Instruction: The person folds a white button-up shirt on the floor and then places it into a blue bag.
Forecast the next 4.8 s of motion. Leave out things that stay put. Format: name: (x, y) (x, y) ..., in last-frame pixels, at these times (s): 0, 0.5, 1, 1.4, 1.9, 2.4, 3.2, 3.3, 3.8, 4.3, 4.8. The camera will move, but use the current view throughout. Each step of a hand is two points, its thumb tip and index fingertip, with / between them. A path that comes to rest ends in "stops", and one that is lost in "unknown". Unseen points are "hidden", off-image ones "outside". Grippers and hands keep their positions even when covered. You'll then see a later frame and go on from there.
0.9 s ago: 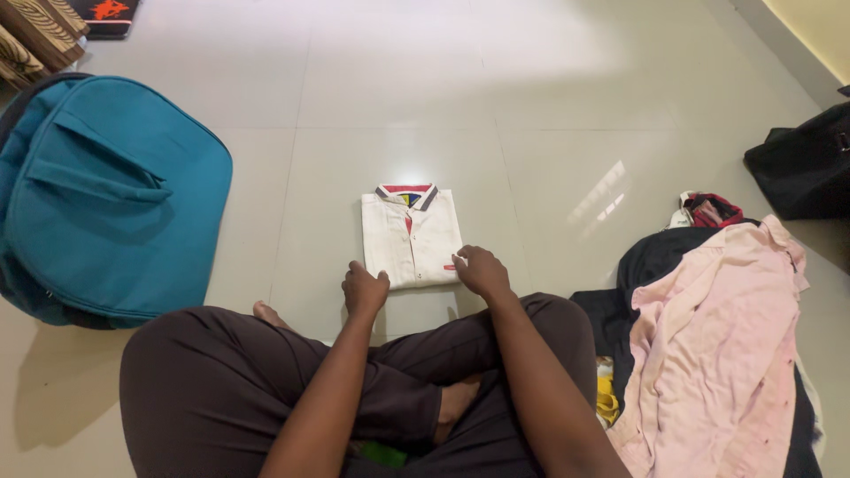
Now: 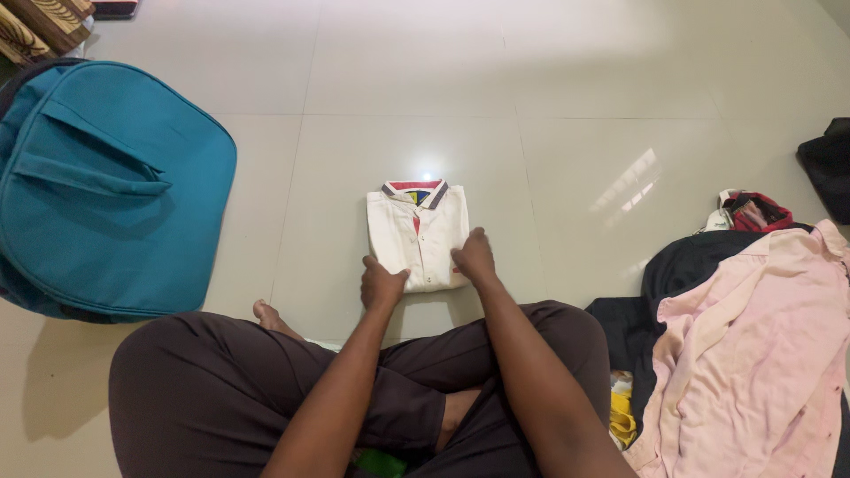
white button-up shirt: (420, 238) (427, 227) (427, 238) (430, 240) (424, 236) (434, 232) (524, 151) (509, 124) (400, 183) (377, 183) (394, 188)
blue zippered bag: (114, 190) (114, 190) (114, 190) (129, 182) (127, 176) (261, 177) (392, 195) (395, 195) (396, 205) stops
left hand: (407, 272)/(375, 265) (441, 290)/(437, 263) (281, 206)/(270, 186) (124, 199)/(75, 178) (77, 189)/(38, 190) (272, 163)/(258, 165) (336, 164)/(338, 143) (340, 168)/(342, 143) (321, 176)/(306, 139) (337, 179)/(322, 142) (339, 178)/(326, 142)
right hand: (454, 250)/(472, 235) (430, 249)/(446, 240) (436, 260)/(442, 246) (436, 262)/(445, 247) (433, 259)/(441, 245) (444, 249)/(455, 241) (528, 191)/(531, 187) (508, 180)/(502, 165) (417, 204)/(426, 190) (385, 201)/(389, 193) (385, 224)/(386, 217)

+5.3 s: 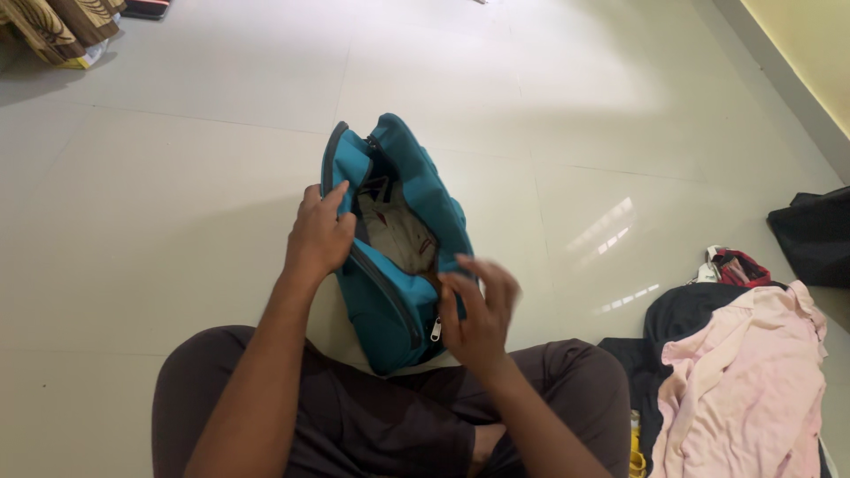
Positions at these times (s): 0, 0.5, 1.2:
blue zippered bag: (398, 248) (408, 242) (439, 231)
left hand: (346, 214)/(343, 185) (331, 210)/(359, 188) (387, 185)/(399, 186)
right hand: (445, 285)/(446, 273) (468, 283)/(459, 284) (515, 250)/(527, 228)

